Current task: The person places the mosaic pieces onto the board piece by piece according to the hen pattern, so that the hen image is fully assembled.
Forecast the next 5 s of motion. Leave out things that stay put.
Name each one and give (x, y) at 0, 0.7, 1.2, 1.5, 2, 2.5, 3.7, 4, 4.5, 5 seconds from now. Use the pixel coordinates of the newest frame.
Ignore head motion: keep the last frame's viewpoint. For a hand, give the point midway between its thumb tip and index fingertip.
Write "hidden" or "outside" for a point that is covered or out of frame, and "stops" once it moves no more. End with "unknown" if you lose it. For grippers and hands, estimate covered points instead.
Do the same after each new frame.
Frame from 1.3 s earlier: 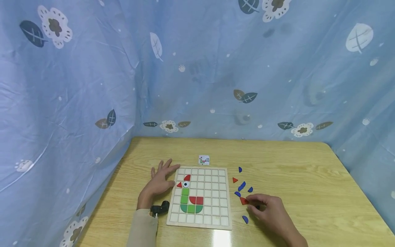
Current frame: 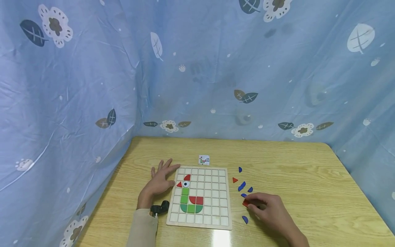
red quarter-circle mosaic piece: (246, 204) (242, 205) (244, 207) (243, 209) (242, 209) (240, 206) (209, 200) stops
right hand: (248, 205) (242, 207) (244, 208) (243, 210) (242, 212) (239, 209) (207, 202) (205, 202) (206, 199) (209, 197)

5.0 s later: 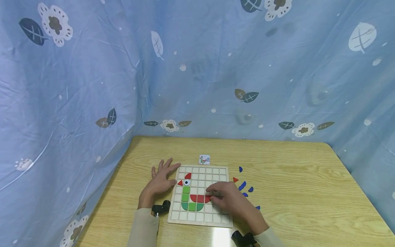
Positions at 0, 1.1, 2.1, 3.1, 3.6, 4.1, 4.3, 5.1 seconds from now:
red triangle mosaic piece: (235, 179) (236, 179) (229, 188) (196, 210) (191, 216) stops
right hand: (209, 196) (235, 181) (229, 189) (193, 215) (187, 220) (189, 222) (194, 220) (248, 211)

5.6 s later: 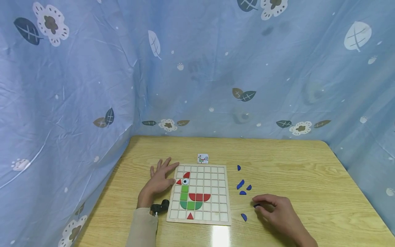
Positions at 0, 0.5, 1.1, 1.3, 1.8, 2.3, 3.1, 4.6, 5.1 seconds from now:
blue semicircle mosaic piece: (256, 206) (256, 206) (245, 198) (234, 194) (212, 190) (207, 191) stops
blue semicircle mosaic piece: (244, 217) (244, 217) (244, 217) (244, 217) (244, 217) (244, 217) hidden hidden (255, 218)
right hand: (256, 208) (257, 209) (246, 200) (236, 196) (212, 193) (206, 193) (205, 194) (247, 215) (255, 220)

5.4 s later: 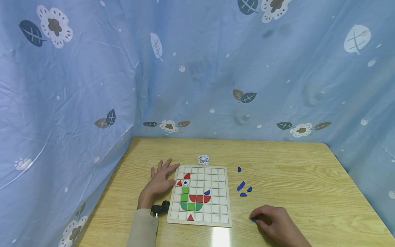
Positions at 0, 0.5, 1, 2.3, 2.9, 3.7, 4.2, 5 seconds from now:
blue semicircle mosaic piece: (254, 220) (251, 214) (233, 191) (214, 185) stops
right hand: (254, 221) (251, 216) (232, 194) (213, 188) (212, 187) (246, 196) (252, 195) (250, 193)

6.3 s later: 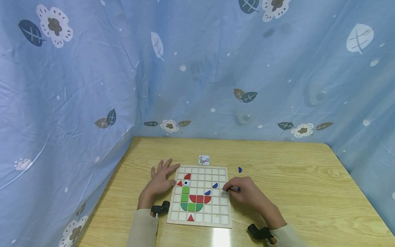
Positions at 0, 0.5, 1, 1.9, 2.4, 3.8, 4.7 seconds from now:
blue semicircle mosaic piece: hidden hidden hidden hidden hidden (248, 199) (219, 200)
blue semicircle mosaic piece: (226, 190) (216, 193) stops
right hand: (227, 192) (215, 196) (214, 197) (224, 194) (244, 204) (248, 202) (216, 204)

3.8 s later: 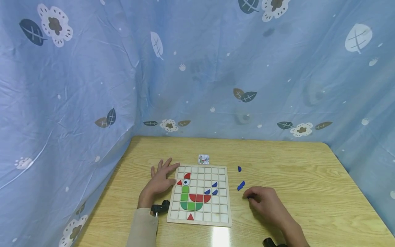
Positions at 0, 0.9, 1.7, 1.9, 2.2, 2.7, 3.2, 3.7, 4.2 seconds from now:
blue semicircle mosaic piece: (248, 198) (218, 200) (215, 201) stops
right hand: (248, 201) (216, 203) (214, 205) (214, 205) (216, 202) (234, 187) (240, 184) (247, 188) (243, 186)

